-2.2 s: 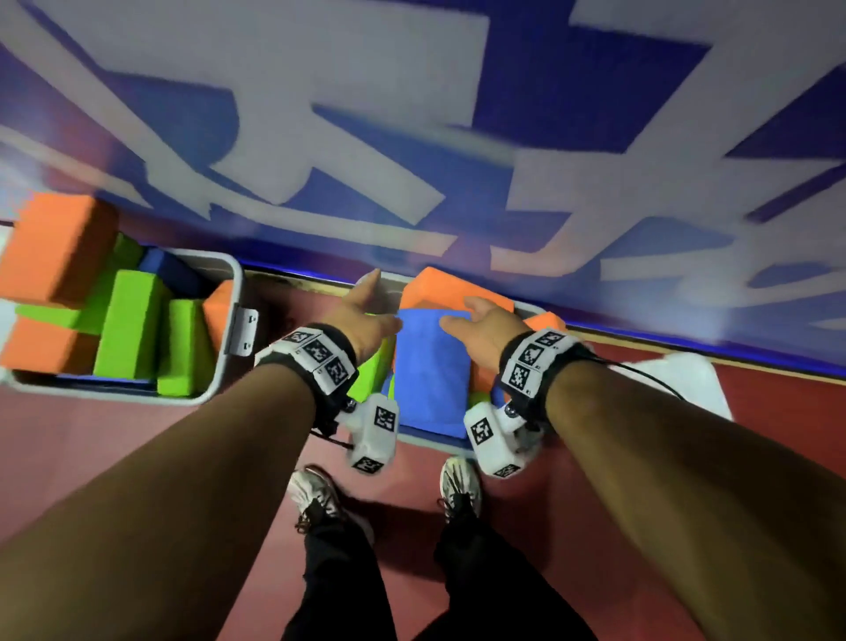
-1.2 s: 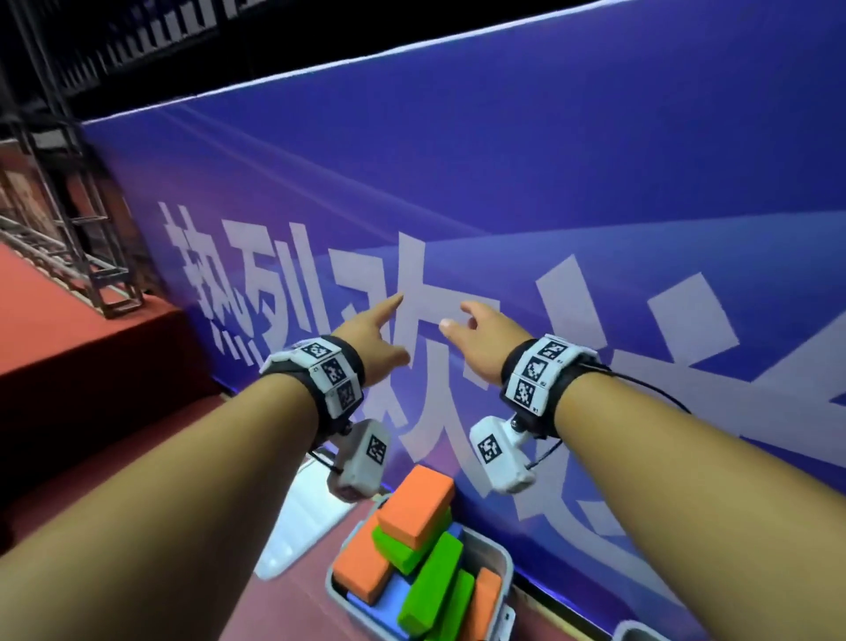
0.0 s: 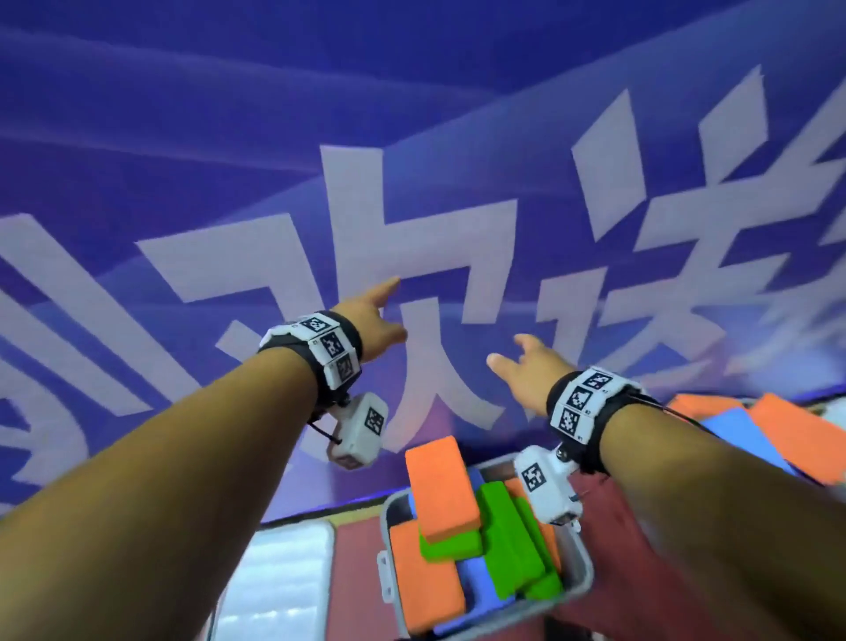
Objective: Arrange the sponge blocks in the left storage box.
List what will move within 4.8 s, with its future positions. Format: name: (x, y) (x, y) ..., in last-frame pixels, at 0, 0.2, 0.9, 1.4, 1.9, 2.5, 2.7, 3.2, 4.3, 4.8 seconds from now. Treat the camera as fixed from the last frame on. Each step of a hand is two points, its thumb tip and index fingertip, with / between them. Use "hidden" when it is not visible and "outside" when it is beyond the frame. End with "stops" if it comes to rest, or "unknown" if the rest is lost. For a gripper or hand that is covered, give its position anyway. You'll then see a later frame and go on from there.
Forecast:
orange sponge block: (442, 488) (442, 488) (444, 484) (446, 484) (463, 468) (420, 529) (407, 539) (423, 524) (452, 496) (452, 496)
green sponge block: (452, 541) (452, 541) (452, 540) (455, 543) (475, 529) (428, 516) (427, 532) (436, 522) (458, 560) (458, 560)
orange sponge block: (426, 578) (426, 578) (426, 578) (426, 578) (426, 578) (426, 580) (427, 584) (430, 579) (423, 560) (410, 530)
blue sponge block: (476, 592) (476, 592) (476, 592) (476, 592) (476, 592) (476, 592) (476, 592) (476, 592) (433, 611) (433, 618)
left hand: (404, 330)/(395, 275) (421, 412)/(412, 367) (434, 526)/(422, 505) (436, 527)/(424, 506) (449, 538)/(443, 511) (421, 630)/(410, 567) (423, 630)/(414, 568) outside/(425, 574) (415, 554)/(407, 531) (400, 541)/(383, 518)
right hand: (488, 358)/(517, 339) (500, 434)/(530, 420) (465, 496)/(470, 486) (467, 497)/(470, 490) (484, 482)/(485, 483) (431, 542)/(423, 523) (426, 584)/(423, 574) (429, 552)/(441, 523) (429, 625)/(414, 596) (421, 600)/(407, 573)

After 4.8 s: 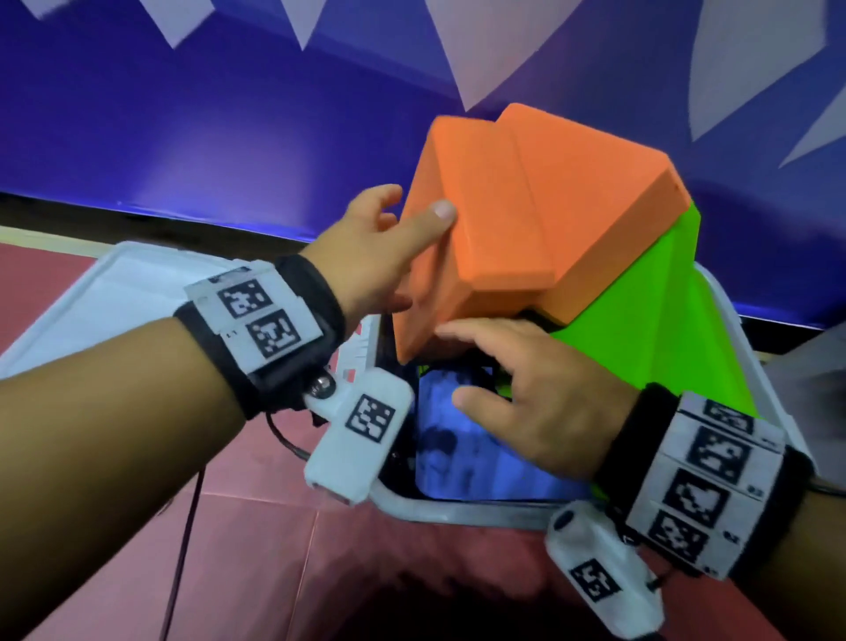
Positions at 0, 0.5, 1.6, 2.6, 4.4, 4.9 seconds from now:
orange sponge block: (469, 231) (418, 255) (425, 222) (449, 217) (408, 216) (406, 202)
blue sponge block: (469, 449) (454, 456) (460, 385) (474, 340) (442, 308) (453, 285)
left hand: (456, 207)/(403, 190) (428, 212)/(393, 180) (417, 176)/(371, 177) (469, 334)/(459, 246) (427, 283)/(422, 215) (431, 263)/(417, 215)
right hand: (451, 394)/(428, 325) (437, 433)/(426, 409) (497, 416)/(498, 328) (516, 335)/(520, 312) unknown

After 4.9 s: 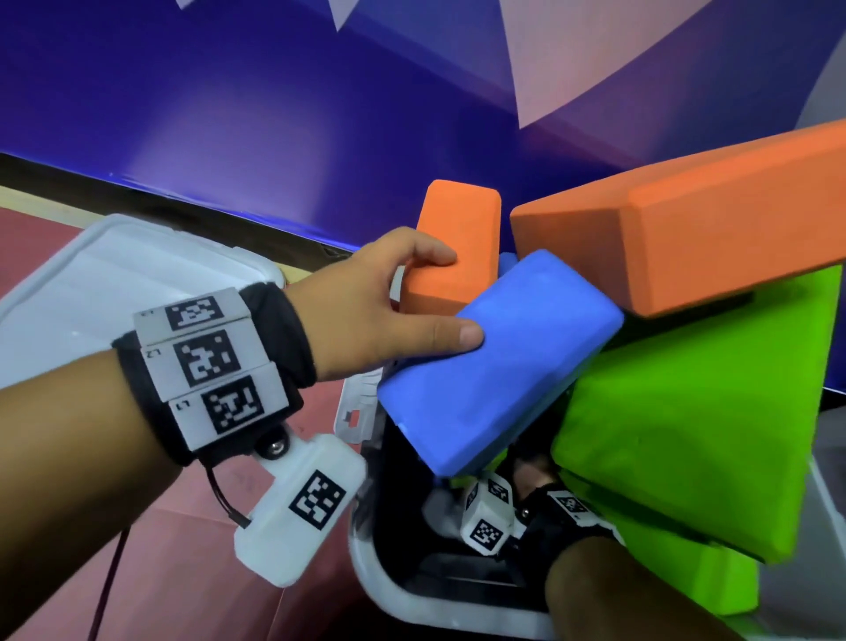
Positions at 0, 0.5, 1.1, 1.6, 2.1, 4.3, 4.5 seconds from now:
orange sponge block: (687, 222) (687, 222) (687, 222) (687, 222) (687, 222) hidden outside
orange sponge block: (453, 244) (454, 321) (455, 453) (455, 453) (486, 338) hidden (489, 322)
blue sponge block: (502, 359) (502, 380) (560, 333) (550, 406) (520, 431) stops
green sponge block: hidden (504, 565) (561, 565) (552, 552) (563, 525) (557, 528) (557, 528)
left hand: (484, 338)/(462, 258) (481, 253)/(494, 276) (594, 274)/(562, 226) (532, 488)/(541, 350) (468, 399)/(461, 337) unknown

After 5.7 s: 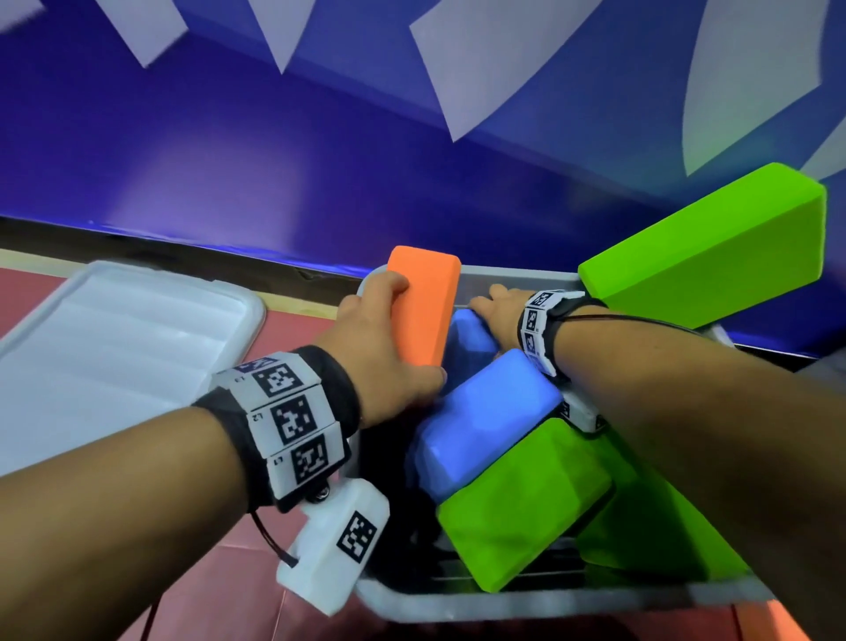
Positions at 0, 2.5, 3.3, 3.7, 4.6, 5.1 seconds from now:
orange sponge block: (423, 307) (460, 266) (512, 255) (497, 256) (484, 282) (496, 254)
green sponge block: (524, 502) (524, 502) (524, 502) (524, 502) (514, 414) (519, 393)
blue sponge block: (469, 341) (558, 313) (622, 253) (603, 290) stops
left hand: (443, 376)/(404, 277) (420, 333)/(433, 230) (476, 307)/(493, 205) (453, 304)/(468, 208) (439, 337)/(435, 321) (472, 461)/(449, 423)
right hand: (495, 358)/(483, 314) (557, 311)/(549, 295) (684, 292)/(687, 213) (623, 396)/(598, 324) (540, 435)/(552, 335) (545, 395)/(558, 309)

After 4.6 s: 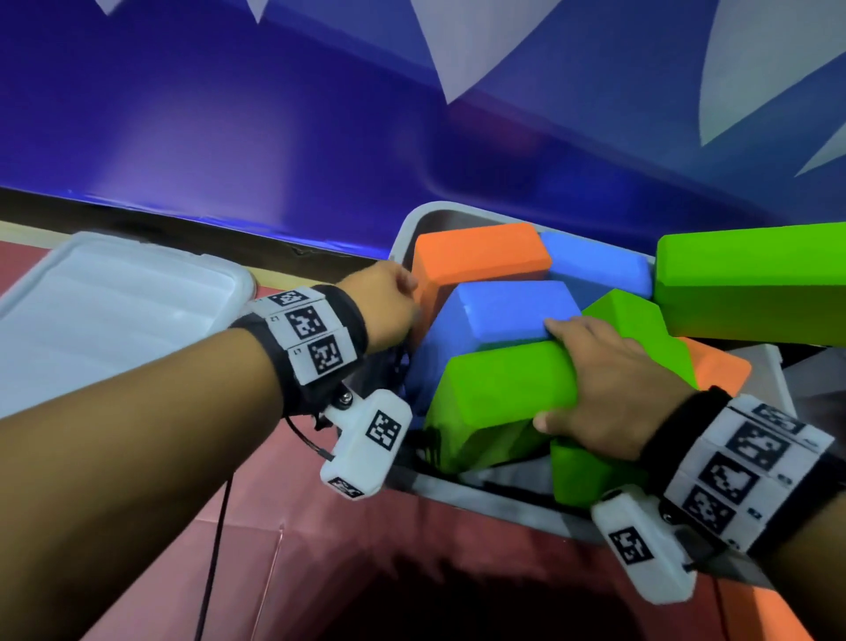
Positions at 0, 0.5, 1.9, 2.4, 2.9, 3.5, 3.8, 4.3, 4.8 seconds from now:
orange sponge block: (476, 260) (489, 231) stops
blue sponge block: (496, 320) (496, 320) (496, 320) (496, 320) (496, 320) (496, 320) (496, 320) (493, 266) (550, 237)
green sponge block: (502, 400) (518, 380) (453, 354) (441, 357) (440, 358) (491, 352) (497, 359) (503, 355) (551, 347)
left hand: (426, 319)/(422, 301) (458, 447)/(436, 407) (382, 345)/(406, 287) (380, 361)/(398, 304) (377, 361)/(398, 297) (437, 335)/(432, 255) (451, 333)/(445, 278) (504, 329)/(447, 280) (541, 344)/(514, 265)
right hand: (529, 423)/(546, 318) (535, 382)/(554, 291) unknown

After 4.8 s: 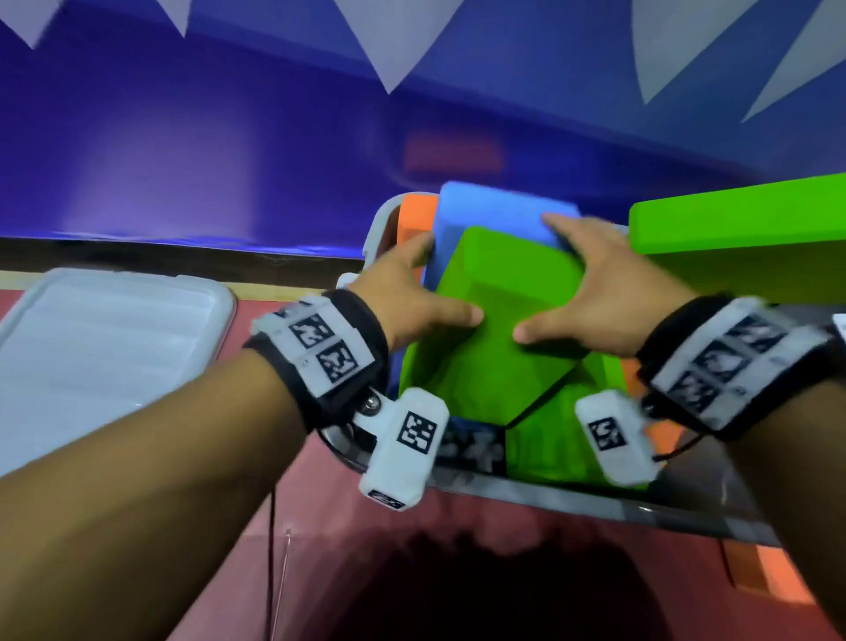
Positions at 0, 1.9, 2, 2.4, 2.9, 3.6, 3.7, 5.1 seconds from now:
blue sponge block: (496, 215) hidden hidden (620, 213) (628, 213) (679, 209) (680, 209) (703, 232)
green sponge block: (502, 324) (633, 330) (633, 322) (644, 329) (659, 334) (693, 342) (697, 345) (700, 365)
blue sponge block: hidden hidden (458, 372) (461, 372) (467, 369) (496, 312) (492, 317) (478, 366)
right hand: (509, 342)/(542, 221) (588, 235)/(603, 206) (585, 234)/(605, 204) (588, 231)/(614, 203) (624, 215)/(635, 184) (683, 270)/(678, 195) (689, 271)/(684, 196) (720, 248)/(718, 197)

